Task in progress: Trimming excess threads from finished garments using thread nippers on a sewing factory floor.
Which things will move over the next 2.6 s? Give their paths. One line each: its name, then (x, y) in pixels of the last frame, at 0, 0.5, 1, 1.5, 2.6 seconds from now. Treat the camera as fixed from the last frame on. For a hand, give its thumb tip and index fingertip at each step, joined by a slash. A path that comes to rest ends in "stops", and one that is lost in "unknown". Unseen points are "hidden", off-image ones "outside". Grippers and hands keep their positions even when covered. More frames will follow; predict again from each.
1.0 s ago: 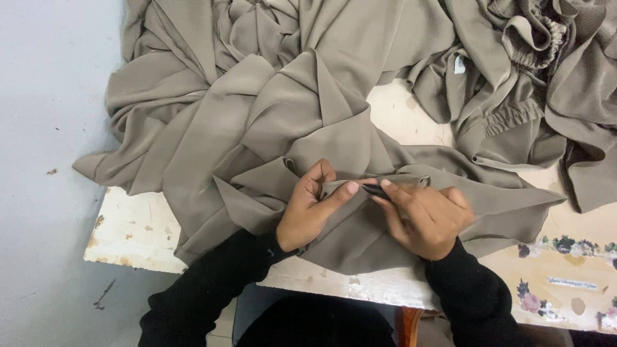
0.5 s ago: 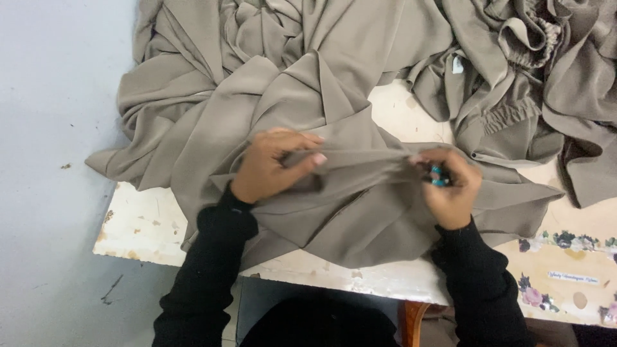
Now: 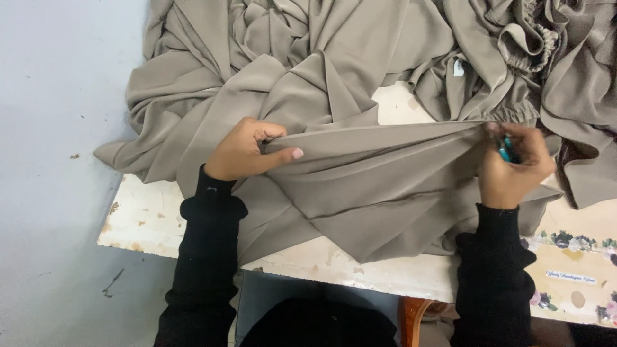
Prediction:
black and teal thread nippers: (506, 150) (491, 149) (512, 164) (455, 160) (378, 167)
left hand: (301, 150)/(258, 147) (290, 123)/(297, 94) (360, 186)/(344, 175) (351, 160)/(337, 132) (361, 178)/(338, 161)
right hand: (492, 124)/(500, 129) (474, 135)/(474, 133) (484, 168)/(487, 160) (429, 151)/(448, 134) (382, 170)/(387, 158)

